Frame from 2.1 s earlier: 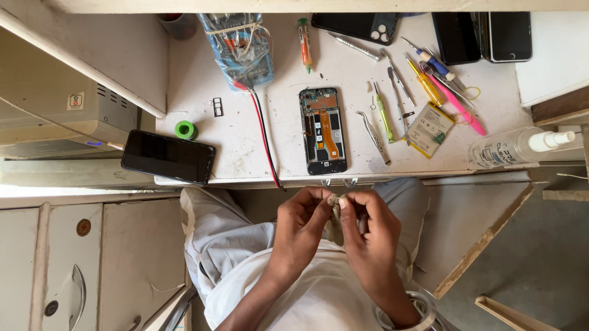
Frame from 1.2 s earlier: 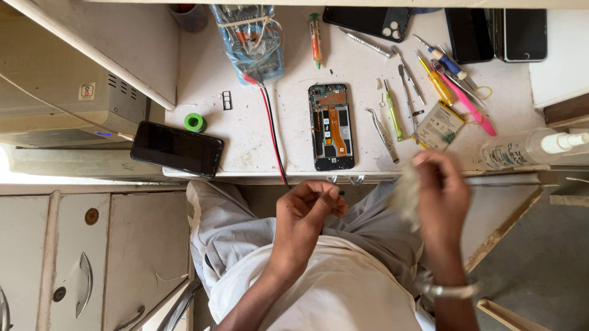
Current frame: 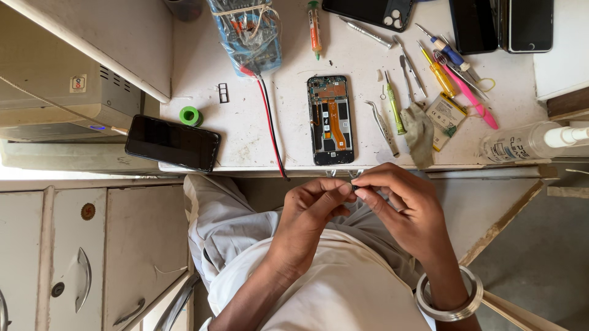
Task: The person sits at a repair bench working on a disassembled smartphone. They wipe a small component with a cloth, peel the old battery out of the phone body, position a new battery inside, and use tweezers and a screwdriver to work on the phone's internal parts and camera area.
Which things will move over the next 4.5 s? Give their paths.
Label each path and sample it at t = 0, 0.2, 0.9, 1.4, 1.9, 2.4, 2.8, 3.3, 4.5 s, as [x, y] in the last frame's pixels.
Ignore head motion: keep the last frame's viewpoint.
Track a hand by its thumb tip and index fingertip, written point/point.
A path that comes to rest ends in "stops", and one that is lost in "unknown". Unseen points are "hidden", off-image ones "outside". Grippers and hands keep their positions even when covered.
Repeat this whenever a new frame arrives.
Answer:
grey-green cleaning cloth: [419, 135] [419, 135] [419, 135] [414, 122] [345, 188] [350, 194] [347, 196] [348, 204] [413, 110]
small black phone component: [354, 188] [356, 190] [359, 195] [356, 190] hidden hidden hidden hidden [331, 173]
left hand: [342, 190]/[352, 193] [348, 196]/[354, 197] [349, 202]/[353, 199] [349, 195]/[350, 195] [345, 194]/[346, 186] [344, 198]/[347, 186] [342, 199]/[343, 184] [342, 198]/[342, 188] [319, 170]/[332, 181]
right hand: [362, 193]/[359, 182] [364, 196]/[361, 184] [374, 195]/[373, 184] [421, 134]/[423, 127] [359, 191]/[357, 182] [363, 194]/[356, 186] [358, 194]/[356, 186] [363, 193]/[358, 185] [360, 105]/[369, 98]

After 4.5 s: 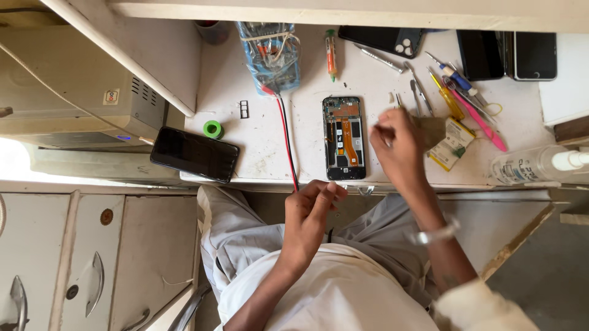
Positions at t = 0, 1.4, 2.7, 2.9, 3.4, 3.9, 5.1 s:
small black phone component: [343, 188] [334, 103] [333, 103] [334, 105] [334, 105] [334, 105] hidden
left hand: [331, 184]/[343, 196] [324, 113]/[330, 95] [324, 116]/[325, 100] [322, 115]/[324, 101] [323, 114]/[324, 102] [326, 118]/[328, 99] [352, 136]/[338, 107]
right hand: [371, 125]/[381, 118] [347, 112]/[340, 98] [356, 123]/[340, 106] [356, 113]/[341, 100] [358, 119]/[340, 105] [359, 120]/[345, 105] [377, 210]/[365, 189]

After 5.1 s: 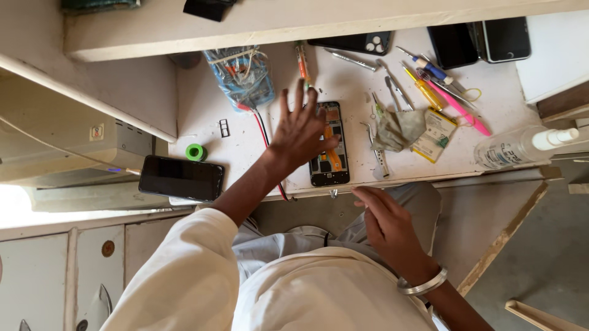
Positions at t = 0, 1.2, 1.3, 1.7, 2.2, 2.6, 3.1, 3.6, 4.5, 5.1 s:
left hand: [338, 137]/[322, 111] [320, 167]/[318, 147] [319, 189]/[315, 166] [301, 199]/[307, 178] [324, 195]/[319, 162] [339, 180]/[320, 147] [335, 164]/[315, 136] [335, 154]/[315, 121] [327, 140]/[316, 114] [335, 139]/[323, 123]
right hand: [371, 209]/[355, 190] [350, 240]/[339, 223] [348, 238]/[338, 222] [334, 246]/[324, 232] [346, 235]/[338, 219] [344, 224]/[338, 210] [347, 211]/[344, 191] [336, 205]/[335, 177] stops

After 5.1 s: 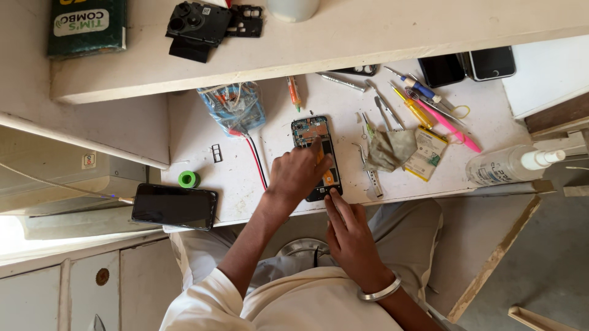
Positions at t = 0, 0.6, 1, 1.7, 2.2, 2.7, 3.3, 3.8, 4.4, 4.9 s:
opened smartphone body: [317, 158] [317, 158] [317, 158] [317, 158] [317, 158] [317, 158] [317, 158] [317, 158] [312, 153] [328, 180]
yellow-edged phone battery: [426, 154] [426, 154] [426, 154] [426, 154] [430, 150] [430, 152] [460, 138] [444, 173] [394, 199] [397, 202]
left hand: [328, 157]/[317, 140] [318, 160]/[314, 132] [318, 161]/[318, 140] [316, 182]/[305, 159] [318, 183]/[305, 160] [317, 182]/[301, 157] [313, 181]/[300, 159] [312, 175]/[301, 161] [298, 164]/[295, 170] [304, 199]/[307, 190]
right hand: [331, 225]/[326, 197] [332, 220]/[327, 193] [333, 220]/[328, 193] [409, 178]/[420, 162] [409, 174]/[425, 143] [420, 170]/[435, 148] [452, 164]/[471, 134] [450, 185]/[468, 160] [402, 211]/[413, 185] [405, 213]/[416, 188]

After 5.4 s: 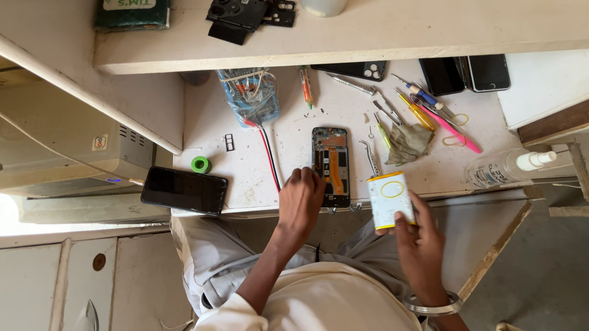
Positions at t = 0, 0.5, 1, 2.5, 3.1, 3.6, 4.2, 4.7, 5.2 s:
yellow-edged phone battery: [390, 200] [360, 192] [365, 186] [340, 170] stops
left hand: [314, 178]/[311, 183] [327, 171]/[320, 177] [332, 169]/[319, 164] [314, 159]/[316, 163] [319, 162]/[320, 167] [322, 163]/[321, 167] [327, 168]/[326, 156] [328, 172]/[325, 157] [334, 177]/[324, 159]
right hand: [396, 214]/[405, 191] [368, 209]/[377, 185] [371, 201]/[376, 181] [325, 196]/[340, 166] [325, 192]/[339, 162] [327, 194]/[342, 168] [329, 194]/[343, 169] [330, 195]/[343, 169] [344, 195]/[345, 170]

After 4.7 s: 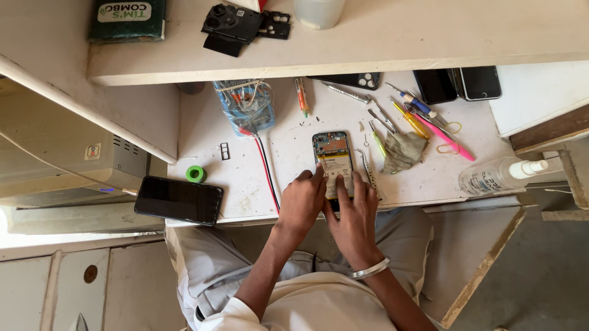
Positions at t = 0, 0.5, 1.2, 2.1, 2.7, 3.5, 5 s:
left hand: [324, 179]/[321, 164] [330, 185]/[319, 166] [331, 187]/[320, 168] [337, 204]/[338, 177] [338, 201]/[337, 178] [339, 200]/[337, 178] [342, 204]/[339, 177]
right hand: [326, 203]/[339, 177] [340, 202]/[341, 177] [352, 175]/[344, 150] [355, 182]/[343, 152] stops

